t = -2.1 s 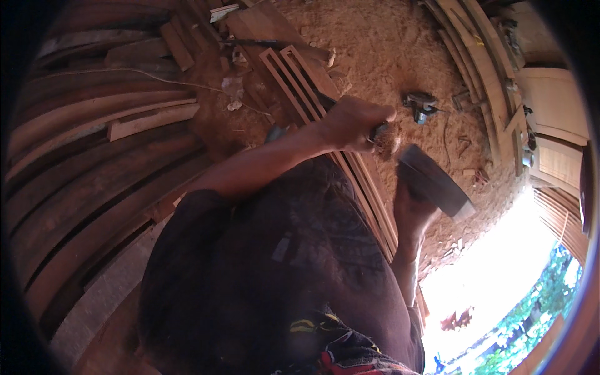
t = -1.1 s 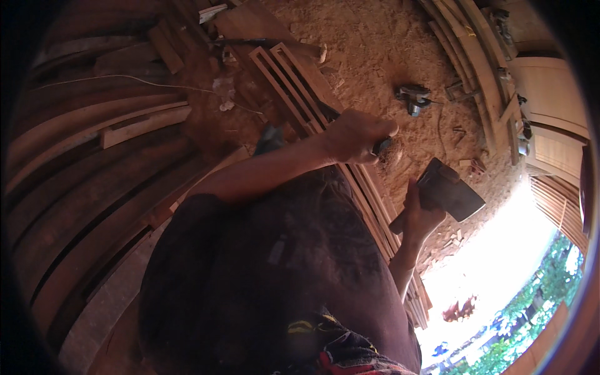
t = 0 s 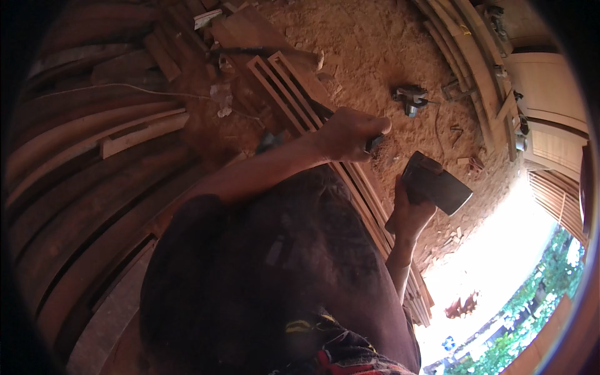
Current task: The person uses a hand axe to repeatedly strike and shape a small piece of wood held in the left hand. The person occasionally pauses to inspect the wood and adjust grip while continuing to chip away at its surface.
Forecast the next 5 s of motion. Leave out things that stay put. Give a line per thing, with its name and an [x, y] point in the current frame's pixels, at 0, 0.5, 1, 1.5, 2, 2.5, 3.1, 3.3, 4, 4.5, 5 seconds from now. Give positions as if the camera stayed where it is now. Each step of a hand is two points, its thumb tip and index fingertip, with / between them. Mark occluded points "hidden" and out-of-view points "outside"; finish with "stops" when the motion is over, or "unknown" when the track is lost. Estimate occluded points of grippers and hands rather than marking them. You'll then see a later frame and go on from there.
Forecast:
hand axe with dark steel head: [434, 185] [406, 164] [385, 169] [409, 159] [399, 164] [402, 164] [447, 137] [364, 74] [316, 69] [416, 118] [408, 120]
chisel with frayed wooden handle: [375, 143] [361, 133] [338, 137] [311, 40] [330, 53] [333, 58] [326, 59] [298, 69] [311, 57] [322, 49] [327, 48]
left hand: [371, 150]/[384, 129] [366, 141]/[369, 123] [345, 127]/[346, 118] [350, 52]/[326, 61] [363, 71]/[343, 74] [362, 71]/[349, 76] [353, 74]/[346, 75] [336, 82]/[349, 70] [318, 76]/[323, 66] [360, 61]/[336, 69] [356, 62]/[344, 65]
right hand: [398, 177]/[406, 177] [389, 169]/[400, 161] [373, 168]/[375, 157] [379, 161]/[389, 155] [372, 166]/[380, 163] [373, 168]/[383, 161] [387, 130]/[393, 125] [361, 107]/[370, 114] [333, 107]/[343, 110] [382, 137]/[389, 138] [376, 140]/[384, 140]

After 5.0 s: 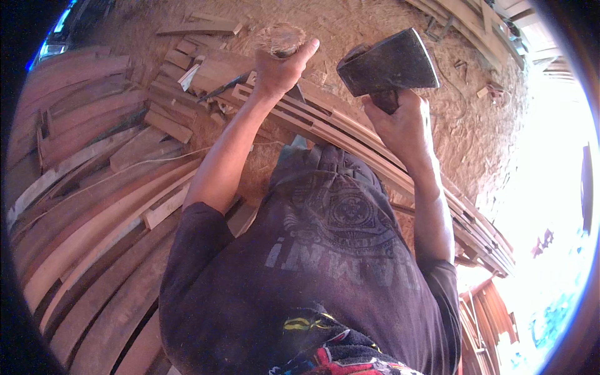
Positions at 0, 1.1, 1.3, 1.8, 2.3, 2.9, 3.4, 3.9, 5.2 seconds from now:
hand axe with dark steel head: [387, 67] [286, 46] [302, 43] [368, 45] [378, 60] [352, 31] [385, 16] [394, 42] [341, 63]
chisel with frayed wooden handle: [283, 47] [269, 84] [274, 88] [274, 52] [290, 61] [285, 73] [276, 61] [288, 68] [286, 81]
left hand: [315, 44]/[306, 53] [308, 75]/[305, 63] [306, 82]/[307, 69] [306, 45]/[300, 51] [318, 57]/[311, 57] [319, 66]/[313, 56] [311, 56]/[308, 55] [320, 61]/[316, 71] [320, 82]/[314, 83]
right hand: [369, 100]/[379, 98] [320, 77]/[329, 72] [319, 82]/[327, 76] [359, 87]/[373, 86] [371, 100]/[381, 96] [342, 74]/[354, 72] [340, 59]/[355, 43] [370, 83]/[379, 76] [358, 98]/[358, 87]

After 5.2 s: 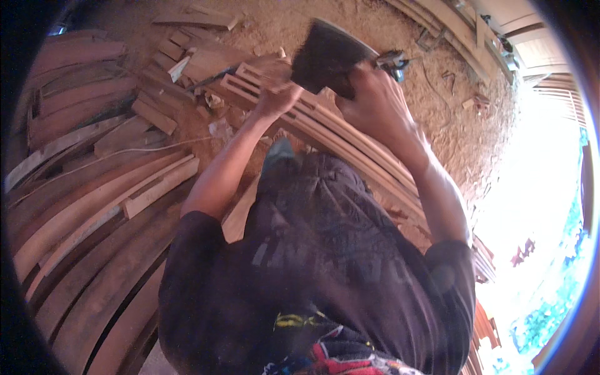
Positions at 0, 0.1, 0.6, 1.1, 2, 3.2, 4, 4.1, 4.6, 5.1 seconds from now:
hand axe with dark steel head: [330, 60] [365, 56] [386, 72] [310, 66] [391, 69] [446, 28] [381, 42] [324, 81] [405, 71] [397, 84]
chisel with frayed wooden handle: [276, 75] [258, 65] [285, 63] [284, 60] [281, 54] [301, 63] [296, 92] [292, 85] [273, 46] [291, 59]
left hand: [308, 79]/[302, 80] [297, 58]/[288, 71] [320, 58]/[312, 70] [318, 82]/[319, 73] [317, 49]/[298, 65] [328, 63]/[322, 66] [328, 96]/[325, 86] [325, 98]/[324, 90] [311, 40]/[297, 58] [325, 57]/[319, 55]
right hand: [343, 93]/[344, 84] [358, 93]/[362, 87] [369, 105]/[377, 99] [339, 93]/[346, 90] [376, 100]/[384, 97] [391, 32]/[401, 37] [350, 86]/[351, 80] [343, 113]/[347, 109] [372, 99]/[385, 102] [372, 112]/[381, 109]

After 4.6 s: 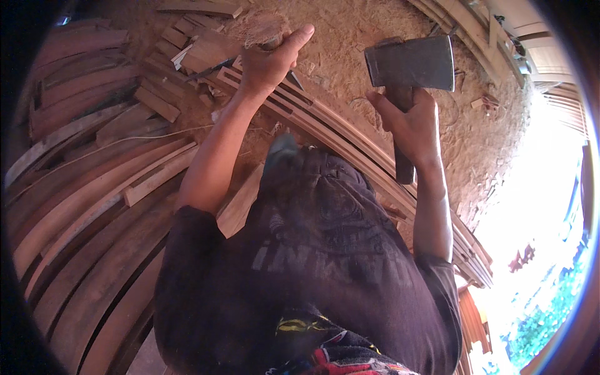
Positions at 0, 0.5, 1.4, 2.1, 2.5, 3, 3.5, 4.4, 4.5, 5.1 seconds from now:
hand axe with dark steel head: [408, 67] [400, 79] [396, 66] [331, 35] [325, 66] [408, 59] [402, 67] [330, 70] [343, 49] [324, 74]
chisel with frayed wooden handle: [266, 37] [287, 51] [297, 52] [280, 72] [285, 66] [291, 58] [305, 60] [295, 88] [294, 90] [261, 69]
left hand: [307, 31]/[292, 51] [323, 49]/[316, 47] [327, 49]/[320, 54] [322, 67]/[323, 52] [329, 88]/[330, 82] [329, 59]/[325, 57] [335, 58]/[328, 63] [336, 84]/[338, 73] [332, 84]/[334, 74] [326, 81]/[327, 72]
right hand: [371, 94]/[386, 98] [372, 108]/[382, 105] [367, 95]/[381, 98] [343, 76]/[353, 70] [345, 106]/[354, 100] [379, 92]/[390, 88] [375, 98]/[389, 95] [349, 93]/[358, 94] [356, 85]/[364, 88] [346, 99]/[345, 86]

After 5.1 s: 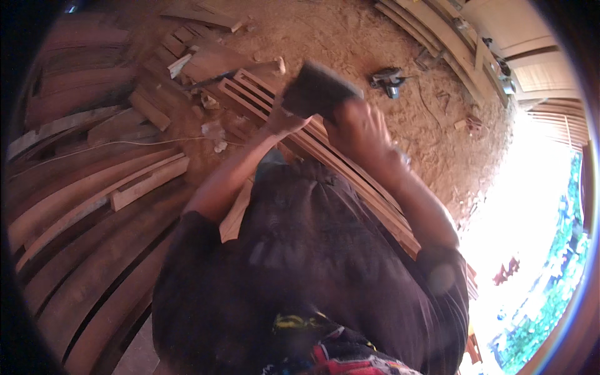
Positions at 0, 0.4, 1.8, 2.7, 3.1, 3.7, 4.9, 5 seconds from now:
hand axe with dark steel head: [319, 93] [454, 71] [309, 91] [333, 97] [367, 162] [365, 156] [339, 88] [345, 105]
chisel with frayed wooden handle: [260, 85] [244, 74] [267, 83] [276, 87] [315, 104] [272, 92] [282, 92] [283, 91]
left hand: [318, 100]/[320, 91] [271, 60]/[259, 77] [302, 90]/[298, 87] [298, 87]/[301, 80] [329, 103]/[324, 99] [302, 79]/[291, 92] [303, 88]/[299, 89] [304, 90]/[298, 93]
right hand: [338, 117]/[338, 105] [372, 79]/[379, 87] [309, 110]/[315, 99] [320, 117]/[330, 116] [352, 181]/[358, 176] [347, 175]/[356, 170] [312, 112]/[321, 98] [326, 133]/[338, 126]

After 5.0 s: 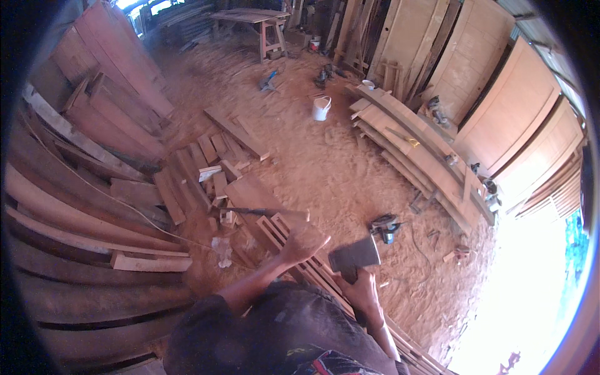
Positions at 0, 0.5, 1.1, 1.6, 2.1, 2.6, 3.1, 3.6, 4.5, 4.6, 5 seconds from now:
hand axe with dark steel head: [353, 256] [356, 294] [357, 295] [356, 293] [360, 294] [365, 299] [364, 299] [365, 300] [372, 304] [371, 303] [363, 302]
chisel with frayed wooden handle: [307, 237] [300, 236] [310, 143] [326, 220] [298, 242] [306, 246] [304, 253] [298, 251] [314, 255] [312, 253] [302, 250]
left hand: [323, 240]/[318, 241] [321, 244]/[310, 246] [339, 143]/[330, 150] [333, 235]/[330, 226] [301, 252]/[299, 233] [306, 255]/[303, 236] [299, 261]/[305, 236] [294, 264]/[302, 238] [307, 263]/[311, 243] [305, 262]/[308, 245] [301, 260]/[305, 241]
right hand: [336, 276]/[345, 272] [340, 309]/[348, 303] [342, 310]/[349, 306] [342, 309]/[349, 306] [346, 310]/[352, 306] [347, 313]/[352, 310] [350, 310]/[356, 303] [351, 316]/[359, 314] [353, 321]/[359, 308] [351, 319]/[358, 307] [346, 313]/[353, 312]

